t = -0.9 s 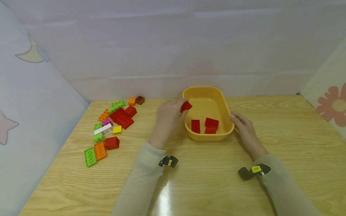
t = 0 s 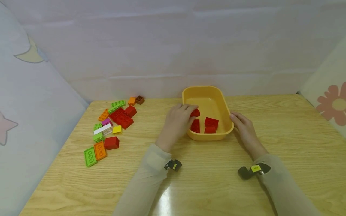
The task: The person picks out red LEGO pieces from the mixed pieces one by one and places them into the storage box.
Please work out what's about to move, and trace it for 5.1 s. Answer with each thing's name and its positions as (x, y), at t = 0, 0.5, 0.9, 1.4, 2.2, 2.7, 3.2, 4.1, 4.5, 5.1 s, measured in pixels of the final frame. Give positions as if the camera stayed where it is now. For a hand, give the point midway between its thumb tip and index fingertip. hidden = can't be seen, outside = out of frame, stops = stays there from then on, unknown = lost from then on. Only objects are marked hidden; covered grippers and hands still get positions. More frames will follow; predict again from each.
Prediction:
red LEGO brick: (195, 113) (193, 118) (192, 118) stops
left hand: (200, 112) (199, 117) (199, 117) (198, 114) (182, 105) (180, 108) (179, 114) (147, 134) (129, 139) (121, 141)

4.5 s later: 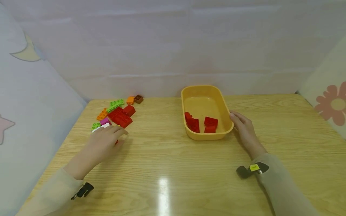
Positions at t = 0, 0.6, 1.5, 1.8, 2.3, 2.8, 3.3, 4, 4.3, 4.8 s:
red LEGO brick: (116, 142) (112, 142) (118, 141) (125, 139) (139, 135) (153, 131) (164, 130) (177, 121) (182, 117) (192, 107)
left hand: (128, 139) (120, 141) (123, 142) (130, 140) (144, 136) (157, 132) (169, 131) (182, 121) (188, 117) (198, 107)

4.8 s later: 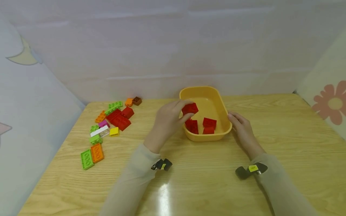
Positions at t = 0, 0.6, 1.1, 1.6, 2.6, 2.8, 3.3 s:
left hand: (196, 109) (201, 103) (200, 106) (201, 108) (188, 101) (179, 98) unknown

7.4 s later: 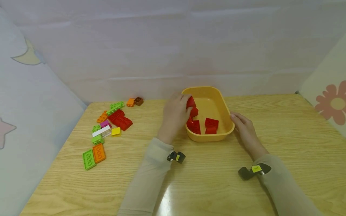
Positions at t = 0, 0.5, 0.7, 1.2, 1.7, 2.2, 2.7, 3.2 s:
red LEGO brick: (190, 103) (195, 108) (196, 109) (196, 111) (195, 111) (191, 109) stops
left hand: (195, 101) (200, 108) (200, 109) (201, 112) (202, 111) (196, 106) (181, 100) unknown

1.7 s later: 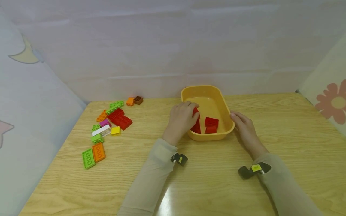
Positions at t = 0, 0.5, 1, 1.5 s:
left hand: (202, 110) (196, 105) (181, 99) unknown

